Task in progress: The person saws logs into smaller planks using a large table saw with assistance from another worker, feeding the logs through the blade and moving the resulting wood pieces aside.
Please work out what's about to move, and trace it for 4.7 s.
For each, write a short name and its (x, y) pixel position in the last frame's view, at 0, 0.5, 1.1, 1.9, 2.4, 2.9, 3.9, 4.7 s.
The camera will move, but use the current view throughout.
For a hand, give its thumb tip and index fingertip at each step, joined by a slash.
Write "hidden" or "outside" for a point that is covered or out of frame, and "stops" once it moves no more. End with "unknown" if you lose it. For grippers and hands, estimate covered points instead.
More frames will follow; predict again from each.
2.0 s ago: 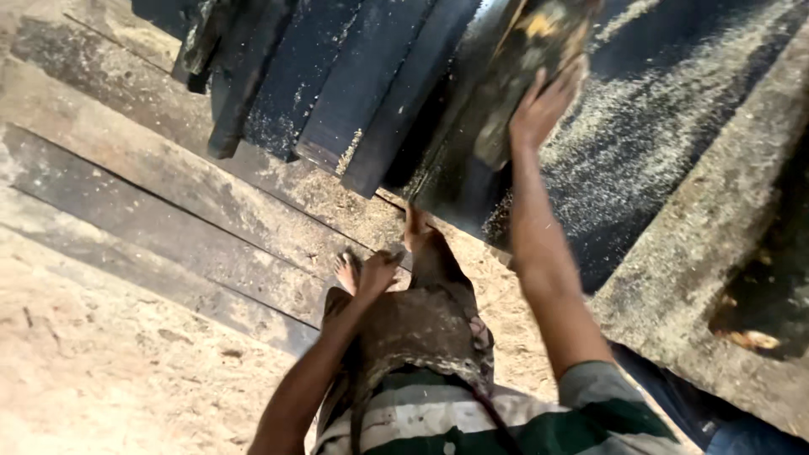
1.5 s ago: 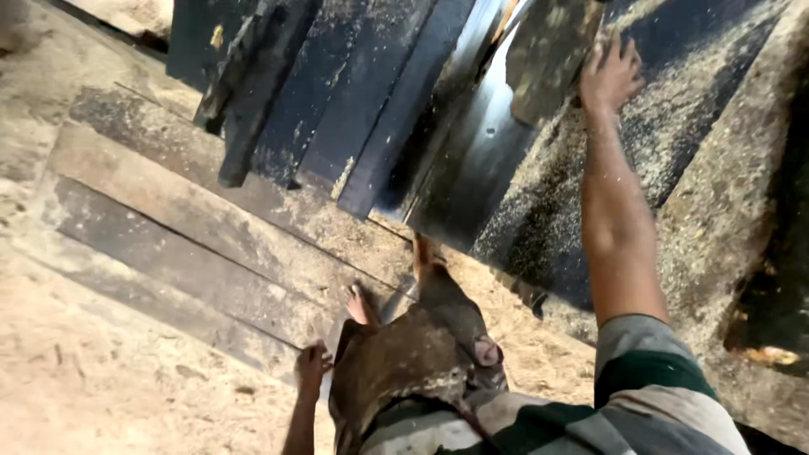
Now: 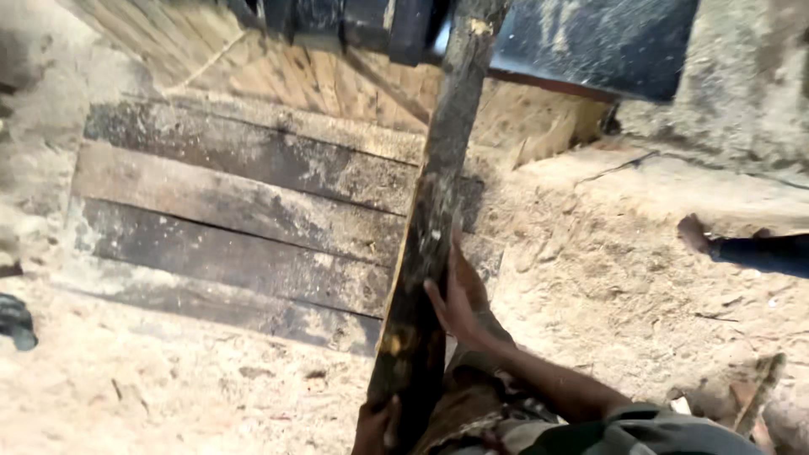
long dark bark-covered timber: (436, 209) (438, 123) outside outside outside outside hidden hidden
thick dark curved log: outside outside outside outside outside outside outside (506, 70)
left hand: (399, 390)/(401, 386) (402, 296)/(403, 294) (462, 118)/(435, 59) (498, 30)/outside (631, 81)/(633, 43) (704, 116)/(705, 86) (722, 62)/(707, 69) (474, 227)/(469, 232)
right hand: (428, 279)/(451, 243) (430, 187)/(450, 165) (463, 86)/(494, 36) (553, 14)/outside outside outside (775, 13)/(731, 20) (488, 220)/(503, 202)

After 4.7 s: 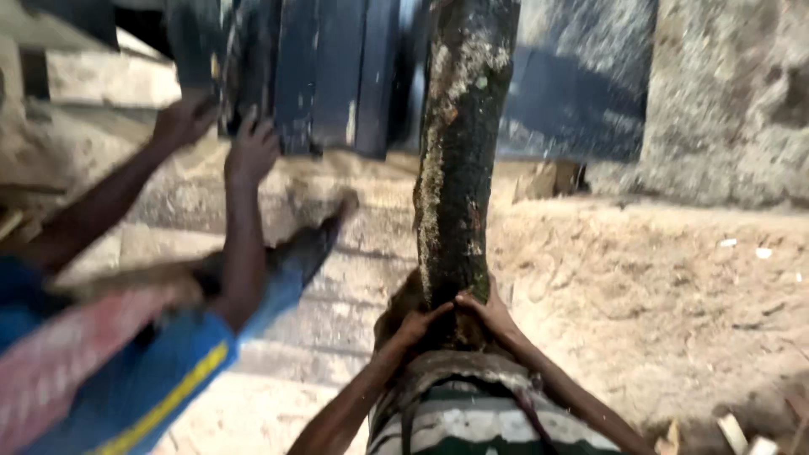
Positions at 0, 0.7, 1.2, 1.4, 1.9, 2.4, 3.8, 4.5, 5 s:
thick dark curved log: (460, 158) (438, 176) (445, 108) (449, 85) (458, 24) outside outside outside (556, 31)
left hand: (449, 305)/(449, 302) (431, 328)/(438, 318) (441, 266)/(445, 261) (440, 238)/(445, 235) (449, 137)/(455, 146) (451, 36)/(447, 68) (477, 82)/(475, 104) (485, 142)/(478, 151) (486, 144)/(450, 154)
right hand: (460, 298)/(478, 272) (445, 319)/(463, 287) (455, 262)/(473, 237) (452, 234)/(468, 214) (462, 137)/(484, 116) (467, 31)/(476, 26) outside (696, 25)/(735, 32) (531, 77)/(601, 41)

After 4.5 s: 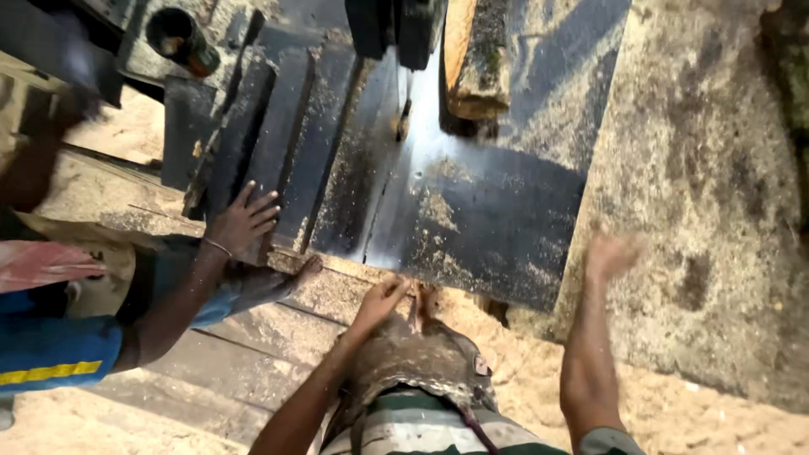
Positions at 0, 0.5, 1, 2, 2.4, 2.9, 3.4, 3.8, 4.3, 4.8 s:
thick dark curved log: (479, 57) (503, 179) (406, 299) (397, 220) (405, 183) (417, 158) (407, 139) (417, 127) (428, 97) (431, 66)
left hand: (408, 283)/(406, 283) (410, 283)/(385, 275) (337, 439)/(340, 394) (343, 363)/(338, 318) (370, 312)/(345, 262) (401, 227)/(371, 191) (374, 204)/(359, 193) (379, 177)/(370, 173) (342, 214)/(341, 211) (289, 217)/(293, 205)
right hand: (603, 217)/(634, 229) (462, 229)/(526, 211) (382, 385)/(416, 361) (386, 301)/(408, 286) (403, 245)/(426, 235) (427, 162)/(445, 159) (409, 208)/(430, 195) (418, 182)/(438, 168) (450, 101)/(462, 97) (432, 163)/(437, 162)

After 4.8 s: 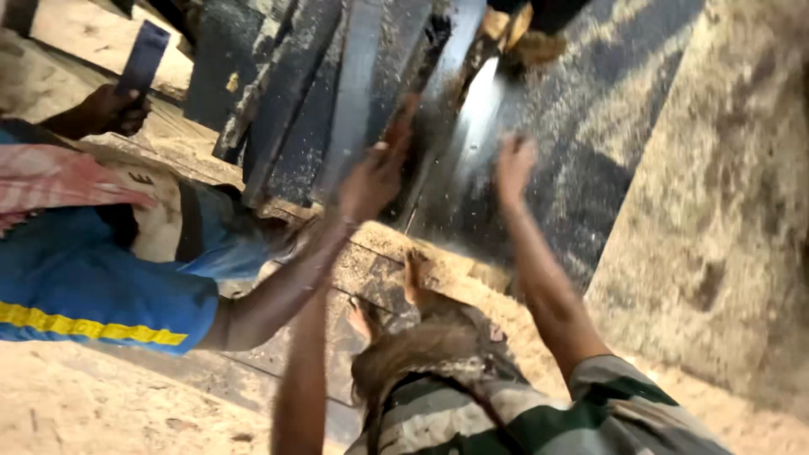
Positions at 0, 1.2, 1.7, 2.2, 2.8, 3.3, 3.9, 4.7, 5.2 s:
thick dark curved log: (531, 32) (509, 195) (402, 270) (399, 221) (430, 144) (438, 116) (439, 104) outside outside
left hand: (359, 169)/(369, 157) (441, 260)/(436, 271) (316, 348)/(341, 360) (321, 322)/(329, 328) (394, 282)/(374, 214) (434, 182)/(417, 114) (408, 137)/(404, 131) (412, 16)/(418, 6) (614, 280)/(611, 277)
right hand: (509, 136)/(507, 137) (485, 222)/(540, 204) (365, 334)/(409, 312) (365, 282)/(407, 264) (377, 226)/(430, 226) (420, 125)/(465, 139) (445, 168)/(450, 161) (563, 280)/(541, 266) (721, 327)/(711, 319)

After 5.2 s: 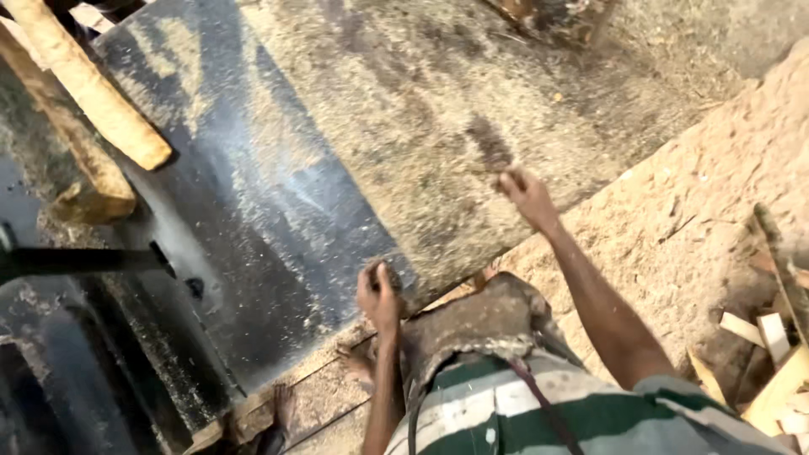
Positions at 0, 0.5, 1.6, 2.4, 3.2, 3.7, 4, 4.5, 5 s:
mossy green log: (550, 18) outside (345, 121) (241, 244) (234, 276) (234, 415) (236, 422) (213, 387) (165, 338)
left hand: (380, 264)/(381, 261) (446, 177)/(439, 173) (425, 170)/(374, 186) (360, 303)/(312, 315) (344, 347)/(351, 327) outside outside outside (290, 437)/(280, 404)
right hand: (505, 178)/(502, 175) outside (408, 149)/(407, 121) (334, 300)/(341, 261) (312, 332)/(327, 269) outside/(327, 447) outside outside/(293, 431) (240, 428)/(256, 357)

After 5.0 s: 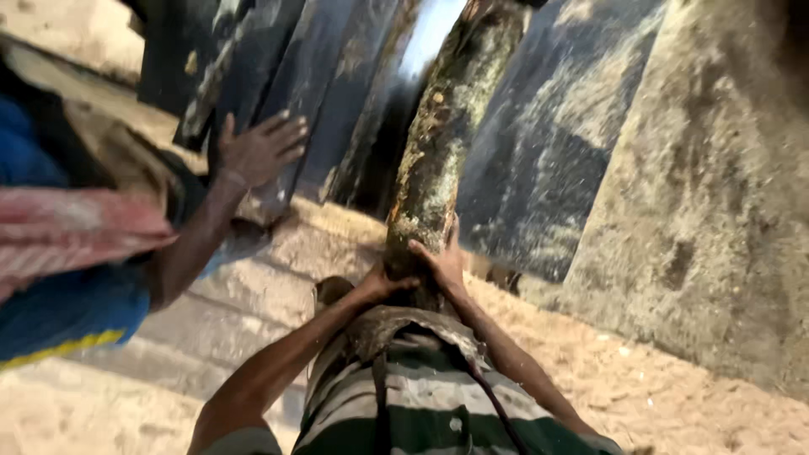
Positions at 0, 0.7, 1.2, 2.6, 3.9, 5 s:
mossy green log: (445, 139) (468, 92) (459, 92) (514, 29) (415, 263) (426, 191)
left hand: (416, 286)/(411, 254) (459, 195)/(437, 162) (454, 177)/(448, 186) (388, 275)/(378, 267) (345, 335)/(347, 328) (375, 285)/(365, 261)
right hand: (413, 248)/(456, 217) (447, 147)/(483, 129) (465, 154)/(488, 145) (571, 132)/(579, 137) (405, 342)/(403, 326) (416, 267)/(432, 253)

